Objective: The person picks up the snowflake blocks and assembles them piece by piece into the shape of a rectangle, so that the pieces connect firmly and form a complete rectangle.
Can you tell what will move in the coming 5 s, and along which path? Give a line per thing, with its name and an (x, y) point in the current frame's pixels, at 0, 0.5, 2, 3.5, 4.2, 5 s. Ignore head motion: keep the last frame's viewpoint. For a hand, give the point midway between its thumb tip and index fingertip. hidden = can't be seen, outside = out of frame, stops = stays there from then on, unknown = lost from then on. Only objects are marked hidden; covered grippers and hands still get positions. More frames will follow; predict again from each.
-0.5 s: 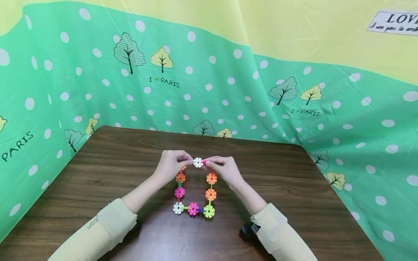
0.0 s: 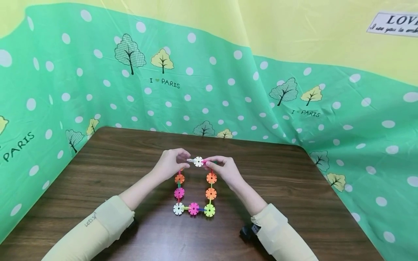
colorful snowflake block frame: (195, 187) (196, 186) (197, 184) (201, 186) (201, 185) (209, 167)
left hand: (196, 161) (188, 166) (192, 161) (197, 159) (198, 159) (193, 175)
right hand: (211, 163) (212, 164) (212, 164) (207, 164) (208, 163) (227, 145)

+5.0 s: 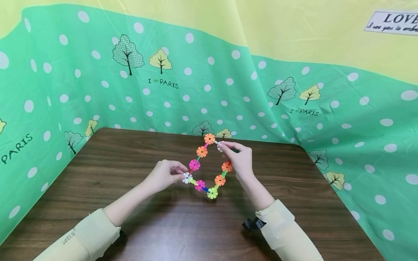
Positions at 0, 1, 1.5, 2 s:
colorful snowflake block frame: (208, 167) (200, 166) stops
left hand: (192, 175) (182, 155) (184, 151) (187, 154)
right hand: (226, 144) (229, 159) stops

